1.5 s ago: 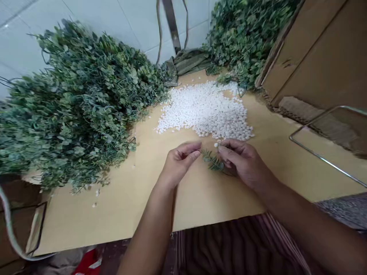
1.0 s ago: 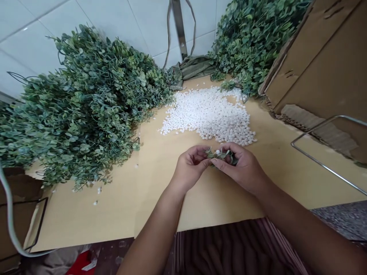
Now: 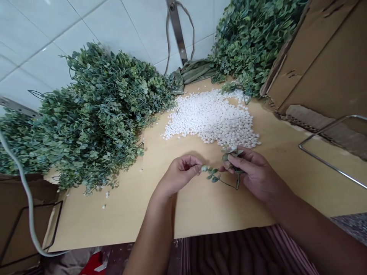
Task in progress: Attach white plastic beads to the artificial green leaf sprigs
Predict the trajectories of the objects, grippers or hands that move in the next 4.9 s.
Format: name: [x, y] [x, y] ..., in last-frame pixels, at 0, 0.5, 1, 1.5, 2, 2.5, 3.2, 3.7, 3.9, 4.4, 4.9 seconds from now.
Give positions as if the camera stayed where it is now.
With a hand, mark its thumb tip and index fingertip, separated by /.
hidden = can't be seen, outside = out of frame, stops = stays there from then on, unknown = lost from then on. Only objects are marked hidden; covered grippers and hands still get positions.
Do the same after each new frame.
left hand: [209, 169]/[202, 168] [178, 138]/[183, 138] [215, 164]/[211, 158] [218, 167]/[212, 163] [220, 168]/[212, 164] [220, 169]/[213, 164] [221, 169]/[215, 168] [221, 169]/[215, 167] [223, 171]/[215, 169] [226, 172]/[217, 170] [219, 166]/[216, 163]
right hand: [225, 158]/[230, 161] [216, 163]/[220, 170] [218, 165]/[223, 173] [220, 168]/[224, 175] [223, 168]/[227, 175] [222, 169]/[226, 175] [219, 169]/[224, 174] [219, 172]/[224, 177] [219, 172]/[226, 177] [219, 172]/[227, 177] [219, 168]/[229, 173]

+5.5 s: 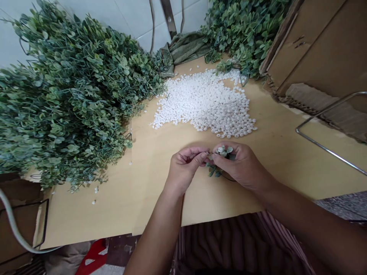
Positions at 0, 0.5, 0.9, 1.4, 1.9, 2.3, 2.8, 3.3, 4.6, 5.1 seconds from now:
green artificial leaf sprig: [219, 160] [220, 159] [220, 157] [233, 161] [215, 177] [215, 177] [216, 177] [220, 183] [219, 177] [220, 178]
small white plastic bead: hidden hidden hidden hidden hidden hidden hidden [180, 124] [204, 154] [205, 154]
left hand: [214, 154]/[209, 152] [212, 153]/[210, 151] [209, 149]/[208, 146] [215, 159]/[214, 151] [200, 155]/[204, 154] [193, 150]/[194, 144] [175, 126]/[178, 125] [181, 123]/[183, 124] [209, 156]/[206, 150] [211, 156]/[207, 153]
right hand: [214, 158]/[219, 162] [215, 157]/[218, 162] [211, 153]/[216, 158] [237, 143]/[229, 153] [206, 158]/[206, 151] [210, 157]/[206, 160] [209, 154]/[209, 160] [212, 156]/[211, 160] [214, 156]/[214, 161] [215, 155]/[216, 161]

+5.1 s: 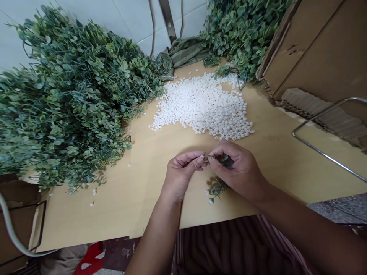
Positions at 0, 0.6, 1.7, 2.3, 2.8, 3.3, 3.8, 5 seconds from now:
green artificial leaf sprig: [217, 180] [217, 181] [225, 185] hidden hidden hidden hidden hidden
green artificial leaf sprig: hidden hidden hidden [122, 143] [171, 189] [196, 212] [213, 205] [230, 183]
small white plastic bead: [202, 157] [203, 157] [212, 162] hidden hidden hidden hidden hidden
left hand: [208, 159]/[205, 155] [209, 158]/[205, 156] [197, 158]/[195, 154] [120, 145]/[122, 143] [147, 178]/[148, 175] [190, 211]/[185, 194] [185, 187]/[186, 182] [175, 160]/[178, 163]
right hand: [212, 158]/[214, 163] [212, 158]/[213, 164] [218, 166]/[218, 168] unknown

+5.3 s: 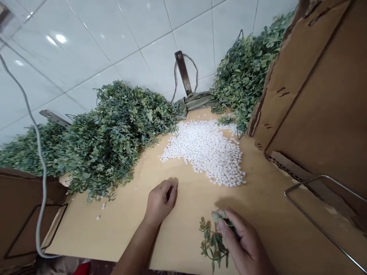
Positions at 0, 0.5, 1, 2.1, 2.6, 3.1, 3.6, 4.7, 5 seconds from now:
green artificial leaf sprig: [213, 239] [217, 247] [211, 237] outside outside outside outside outside outside
small white plastic bead: hidden hidden hidden [196, 243] [196, 256] [197, 261] hidden hidden [216, 238]
left hand: [174, 188]/[175, 191] [188, 164]/[188, 159] [184, 167]/[188, 166] [198, 251]/[198, 239] [198, 268]/[198, 251] [200, 273]/[199, 255] outside/[206, 259] [212, 272]/[209, 259] [196, 263]/[195, 237]
right hand: [220, 220]/[213, 223] [218, 214]/[220, 229] [213, 214]/[216, 224] [206, 251]/[208, 266] [206, 265]/outside [206, 269]/outside [211, 267]/outside [208, 265]/outside [213, 248]/[223, 258]

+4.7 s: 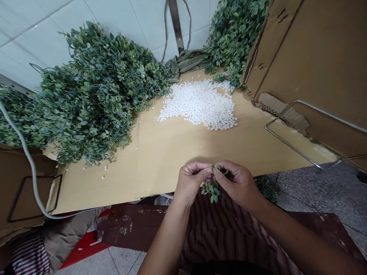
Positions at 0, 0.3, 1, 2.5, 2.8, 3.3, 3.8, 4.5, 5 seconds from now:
green artificial leaf sprig: [213, 185] [214, 181] [214, 161] [225, 161] [219, 163] stops
left hand: [217, 168]/[212, 168] [205, 169]/[201, 158] [211, 165]/[208, 159] [203, 129]/[206, 129] [220, 151]/[215, 145] [215, 156]/[217, 150] [217, 157]/[212, 154] stops
right hand: [213, 170]/[212, 179] [218, 155]/[223, 166] [225, 153]/[225, 139] [230, 153]/[227, 157] [221, 155]/[219, 159] [218, 156]/[218, 160] stops

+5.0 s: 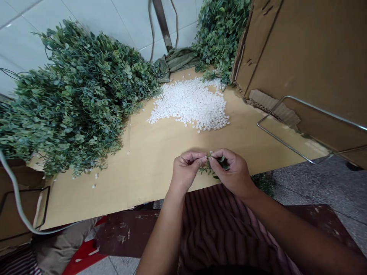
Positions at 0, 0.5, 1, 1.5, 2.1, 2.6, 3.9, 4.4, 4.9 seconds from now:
green artificial leaf sprig: [210, 166] [211, 165] [216, 161] [218, 161] [217, 164] [202, 170] [219, 177] [217, 173] [212, 171]
small white plastic bead: [207, 154] [210, 152] [213, 150] [218, 149] [209, 153] hidden hidden hidden hidden
small white plastic bead: hidden hidden hidden hidden hidden hidden [215, 151] [212, 157] [206, 155]
left hand: [212, 159]/[206, 157] [212, 157]/[208, 157] [200, 158]/[204, 150] [207, 168]/[211, 166] [202, 166]/[205, 165] [192, 173]/[195, 172] [212, 153]/[216, 150] [214, 159]/[214, 157] [209, 158]/[211, 151]
right hand: [210, 158]/[211, 161] [211, 157]/[211, 161] [215, 151]/[216, 154] [219, 151]/[220, 151] [229, 150]/[224, 152] [200, 185]/[189, 175] [225, 169]/[224, 180] [219, 160]/[224, 173] [214, 161]/[213, 168]

